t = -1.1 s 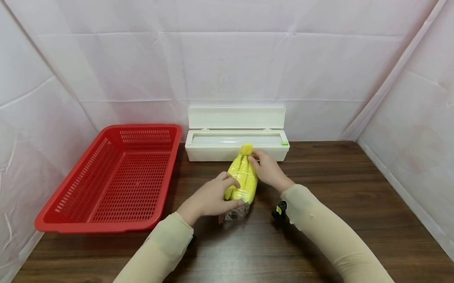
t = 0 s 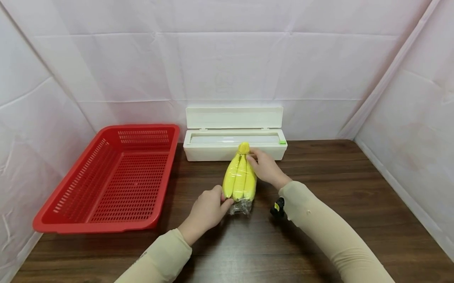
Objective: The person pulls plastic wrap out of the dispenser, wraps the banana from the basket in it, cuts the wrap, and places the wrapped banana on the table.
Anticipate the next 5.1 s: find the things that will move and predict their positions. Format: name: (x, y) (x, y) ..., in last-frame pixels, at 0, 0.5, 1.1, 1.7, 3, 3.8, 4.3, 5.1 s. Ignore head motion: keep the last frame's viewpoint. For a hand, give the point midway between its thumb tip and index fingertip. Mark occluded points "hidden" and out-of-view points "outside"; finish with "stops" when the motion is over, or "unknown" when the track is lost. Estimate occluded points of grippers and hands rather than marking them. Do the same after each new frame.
left hand: (230, 199) (232, 197) (233, 198) (233, 196) (239, 197) (244, 196) (244, 197) (239, 190)
right hand: (248, 152) (251, 157) (251, 172) (253, 189) (251, 194) (251, 194) (252, 194) (251, 201)

